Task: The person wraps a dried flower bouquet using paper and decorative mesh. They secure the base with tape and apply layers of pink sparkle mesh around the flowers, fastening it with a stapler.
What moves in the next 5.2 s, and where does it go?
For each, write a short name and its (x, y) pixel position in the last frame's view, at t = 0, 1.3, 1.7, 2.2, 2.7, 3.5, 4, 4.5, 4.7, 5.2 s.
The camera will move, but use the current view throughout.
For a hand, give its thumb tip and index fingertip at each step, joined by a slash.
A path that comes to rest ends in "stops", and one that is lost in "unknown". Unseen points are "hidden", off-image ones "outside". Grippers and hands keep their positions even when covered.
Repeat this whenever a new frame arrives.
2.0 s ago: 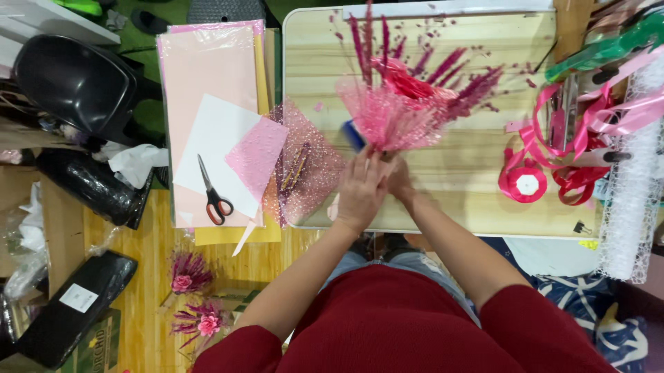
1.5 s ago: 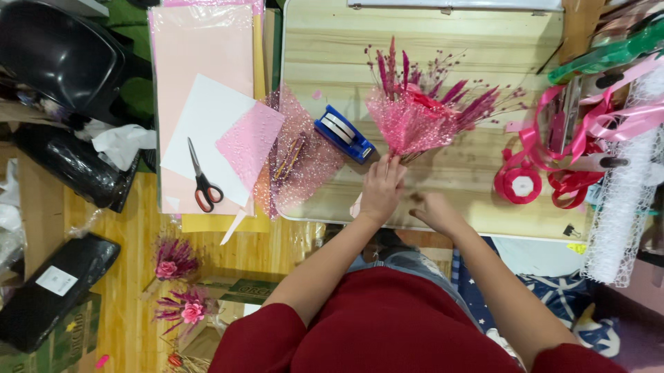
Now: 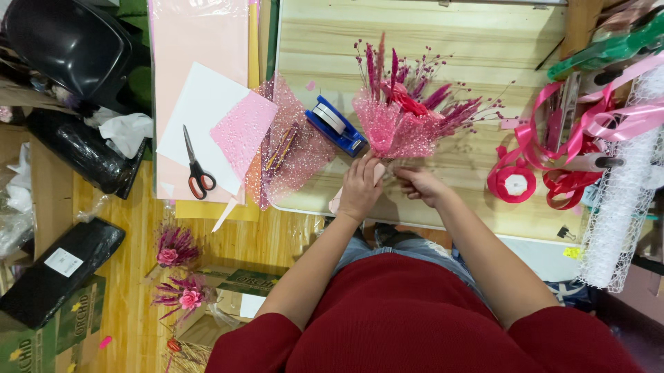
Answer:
pink dried flower bouquet: (399, 122) (442, 123) (431, 114) (398, 107) (414, 122) stops
pink sparkle mesh sheet: (272, 143) (272, 143) (272, 143) (272, 143) (272, 143) (272, 143) (270, 138) (239, 136) (181, 100) (251, 158)
left hand: (383, 178)/(382, 156) (426, 208)/(419, 176) (412, 197)/(407, 165) (385, 172)/(382, 143) (405, 176)/(401, 149) (398, 180)/(384, 141) (251, 177)/(227, 169) (211, 161)/(214, 142) (142, 142)/(144, 140) (232, 203)/(238, 192)
right hand: (392, 176)/(397, 180) (345, 150)/(346, 125) (353, 159)/(352, 155) (421, 177)/(423, 175) (400, 162)/(403, 161) (382, 155)/(395, 153) (373, 172)/(378, 157) (240, 153)/(223, 107) (171, 129)/(116, 18) (270, 180)/(261, 178)

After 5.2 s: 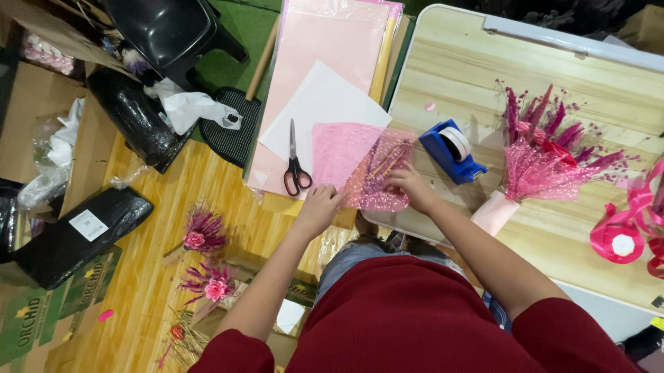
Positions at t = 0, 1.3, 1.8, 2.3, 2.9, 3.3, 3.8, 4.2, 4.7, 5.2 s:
pink sparkle mesh sheet: (361, 166) (359, 151) (353, 156) (355, 157) (370, 165) (401, 166) (521, 192) (572, 201) (562, 202) (544, 189)
left hand: (343, 208)/(351, 199) (322, 166)/(319, 175) (352, 195)/(351, 205) (355, 166)/(351, 178) (365, 178)/(362, 189) (405, 187)/(401, 191) (509, 231)/(501, 231) (565, 229)/(553, 223) (547, 240)/(543, 226) (536, 229)/(529, 216)
right hand: (386, 193)/(377, 189) (395, 141)/(396, 150) (390, 137)/(392, 144) (395, 140)/(397, 146) (380, 166)/(378, 176) (409, 176)/(410, 183) (501, 226)/(501, 242) (559, 219)/(543, 229) (562, 220)/(529, 233) (548, 228)/(543, 217)

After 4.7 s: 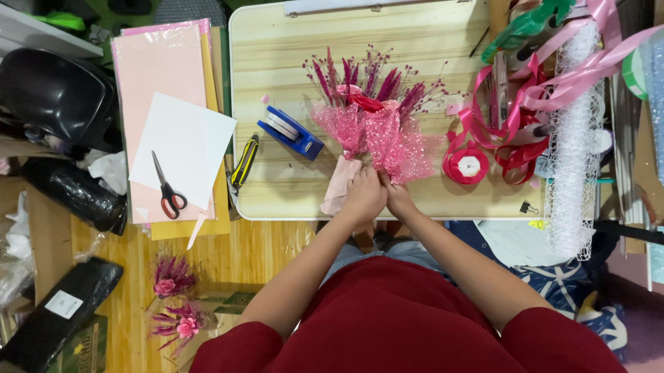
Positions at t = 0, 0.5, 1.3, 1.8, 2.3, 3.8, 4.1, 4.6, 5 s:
pink dried flower bouquet: (361, 119) (361, 122) (364, 122) (355, 120) (352, 117) (334, 120) (332, 118) (329, 113) (328, 110)
pink sparkle mesh sheet: (399, 148) (380, 143) (380, 139) (362, 131) (358, 128) (342, 137) (341, 136) (338, 131) (335, 125)
left hand: (381, 188)/(377, 176) (373, 181)/(367, 171) (368, 167)/(363, 154) (355, 171)/(356, 151) (354, 182)/(356, 159) (327, 190)/(329, 162) (328, 192)/(329, 160) (329, 189)/(327, 155) (330, 183)/(326, 150)
right hand: (374, 167)/(376, 187) (362, 178)/(374, 169) (375, 191)/(361, 178) (363, 159)/(352, 157) (357, 157)/(353, 156) (355, 178)/(355, 180) (349, 172)/(346, 174) (337, 165)/(339, 166) (330, 161)/(329, 159)

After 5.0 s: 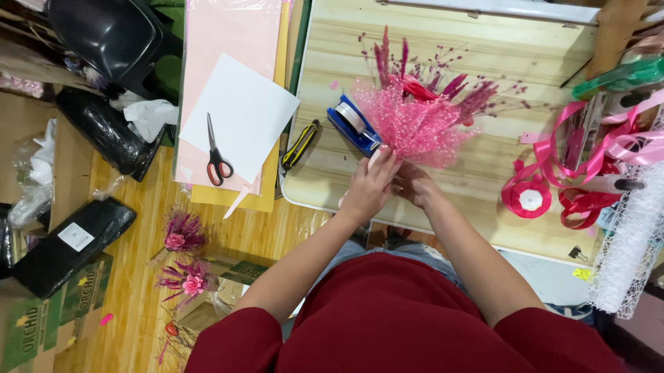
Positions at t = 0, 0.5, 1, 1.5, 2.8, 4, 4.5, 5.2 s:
pink dried flower bouquet: (413, 112) (451, 118) (453, 118) (417, 108) (436, 131) (435, 131) (430, 133) (414, 146)
pink sparkle mesh sheet: (420, 131) (458, 141) (461, 139) (423, 126) (438, 148) (436, 145) (438, 156) (415, 179)
left hand: (397, 188)/(407, 155) (417, 209)/(430, 175) (421, 211)/(433, 175) (391, 188)/(403, 155) (414, 191)/(422, 172) (407, 197)/(409, 173) (412, 204)/(410, 173) (392, 209)/(387, 175)
right hand: (394, 163)/(392, 160) (363, 152)/(367, 127) (374, 148)/(377, 150) (395, 174)/(397, 168) (415, 168)/(427, 168) (406, 184)/(420, 173) (468, 175)/(462, 170) (476, 154)/(472, 148)

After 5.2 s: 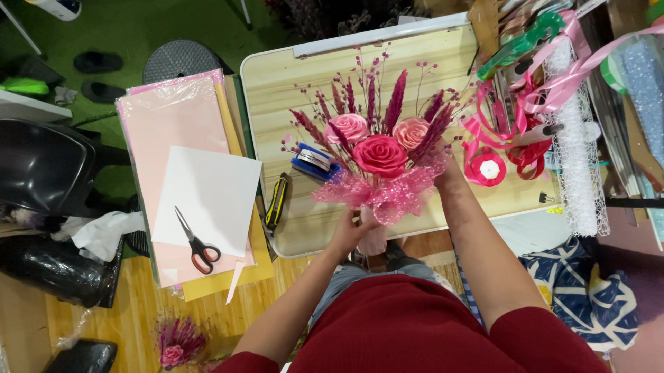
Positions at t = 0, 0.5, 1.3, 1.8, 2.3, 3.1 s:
pink dried flower bouquet: (380, 166) (394, 161) (398, 148) (414, 161) stops
pink sparkle mesh sheet: (392, 193) (404, 184) (403, 159) (421, 170) stops
white mesh roll: (573, 140) (573, 140) (565, 118) outside outside (261, 180)
left hand: (385, 227)/(367, 199) (398, 222)/(381, 200) (409, 201)/(378, 185) (466, 205)/(452, 171) (585, 236)/(581, 188) (250, 229)/(252, 218)
right hand: (431, 153)/(425, 150) (430, 141)/(425, 138) (560, 187)/(604, 163) outside outside (325, 263)/(327, 222)

